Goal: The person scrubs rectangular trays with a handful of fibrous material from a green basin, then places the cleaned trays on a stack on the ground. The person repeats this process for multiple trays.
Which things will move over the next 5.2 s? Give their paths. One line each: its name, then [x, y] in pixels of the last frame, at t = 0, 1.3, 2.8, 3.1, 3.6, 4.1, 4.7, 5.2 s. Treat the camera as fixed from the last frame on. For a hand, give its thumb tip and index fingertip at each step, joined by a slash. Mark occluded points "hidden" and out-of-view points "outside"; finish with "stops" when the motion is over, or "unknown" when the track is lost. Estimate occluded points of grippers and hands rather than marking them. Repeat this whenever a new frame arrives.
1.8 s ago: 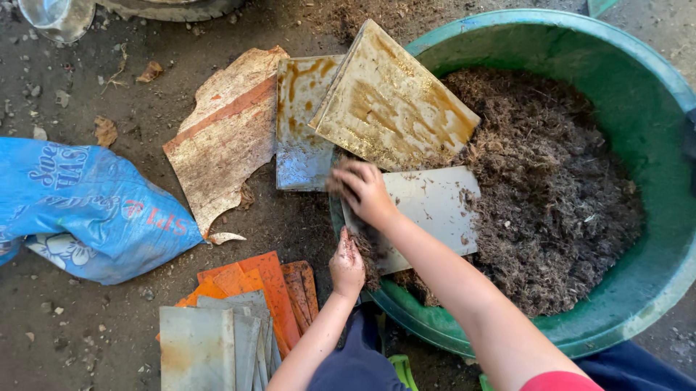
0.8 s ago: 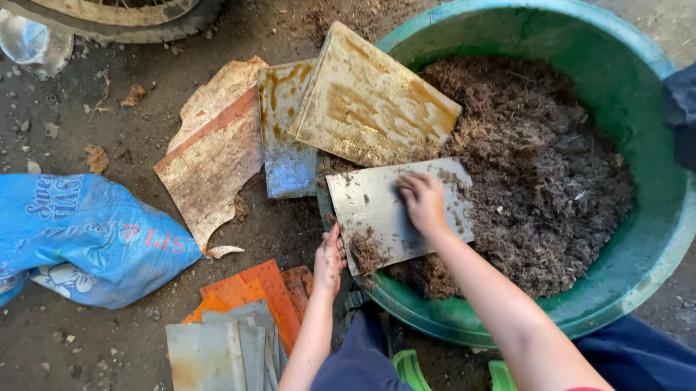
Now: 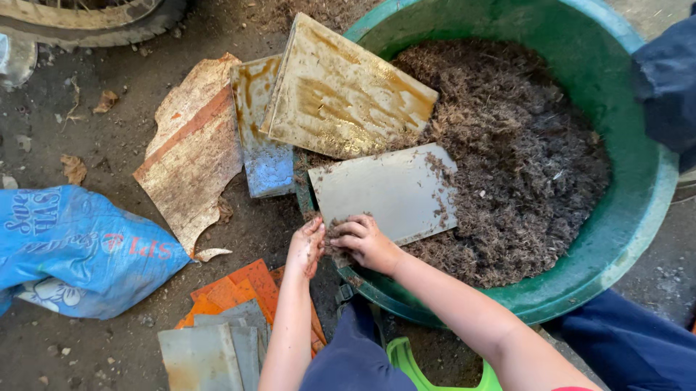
grey rectangular metal tray: [383, 199] [367, 206] [324, 231] [379, 214] [378, 230] [386, 232] [385, 223] [387, 221]
handful of brown fibrous material: [339, 239] [448, 206] hidden [488, 187] [413, 182] [359, 193] [391, 215] [456, 216]
left hand: [324, 226]/[327, 221] [315, 228]/[303, 220] [267, 224]/[264, 210] [324, 213]/[318, 199] [323, 237]/[311, 228] [323, 242]/[312, 227] [328, 232]/[317, 216] [332, 232]/[320, 210]
right hand: [356, 248]/[339, 241] [442, 205]/[448, 196] [485, 197]/[491, 171] [475, 187]/[482, 156] [384, 198]/[383, 179] [354, 211]/[347, 186] [386, 219]/[389, 196] [452, 236]/[448, 203]

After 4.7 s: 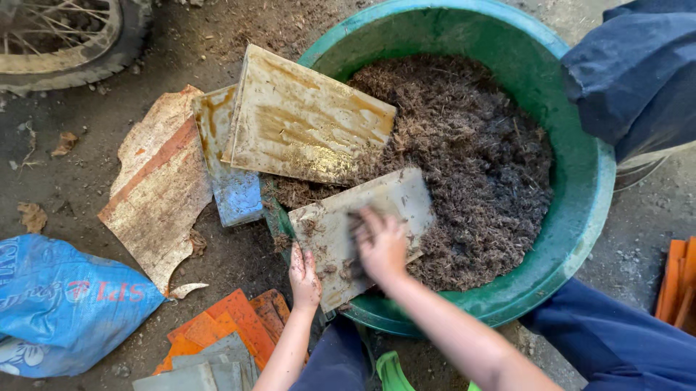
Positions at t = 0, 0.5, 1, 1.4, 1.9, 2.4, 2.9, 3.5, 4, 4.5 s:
grey rectangular metal tray: [363, 237] [365, 235] [370, 234] [364, 243] [319, 242] [323, 259] [327, 260] [311, 240] [369, 229] [360, 241]
handful of brown fibrous material: [368, 228] [432, 222] [374, 231] [422, 177] [430, 166] [439, 154] [448, 143] [431, 185] [393, 197] [412, 178]
left hand: [308, 252]/[295, 237] [311, 252]/[297, 230] [315, 250]/[300, 228] [311, 259]/[295, 238] [259, 263]/[248, 254] [256, 283]/[247, 277] [260, 284]/[252, 277] [247, 273]/[241, 266] [315, 236]/[305, 229] [311, 254]/[301, 243]
right hand: [363, 233]/[363, 209] [431, 242]/[422, 210] [357, 254]/[352, 220] [414, 192]/[407, 168] [482, 170]/[481, 146] [472, 76]/[482, 73] [446, 148]/[453, 123] [459, 200]/[430, 184] [382, 221]/[390, 184] [397, 181]/[404, 167]

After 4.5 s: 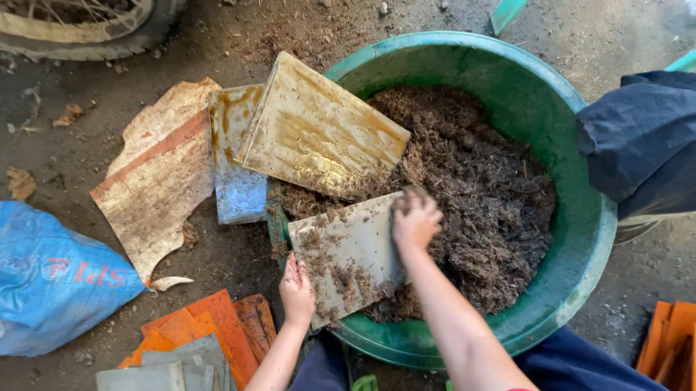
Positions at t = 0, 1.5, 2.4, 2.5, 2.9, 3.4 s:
grey rectangular metal tray: [352, 257] [383, 184] [362, 229] [352, 239] [345, 260] [348, 252]
handful of brown fibrous material: [413, 203] hidden [462, 204] [447, 199] [367, 204] [411, 250]
left hand: [302, 264]/[293, 251] [383, 143]/[378, 123] [304, 225]/[293, 212] [292, 238]/[276, 226] [282, 273]/[272, 271] [293, 267]/[285, 266]
right hand: [398, 204]/[407, 191] [429, 215]/[437, 187] [450, 217]/[455, 191] [438, 209]/[449, 188] [358, 212]/[355, 199] [401, 262]/[406, 243]

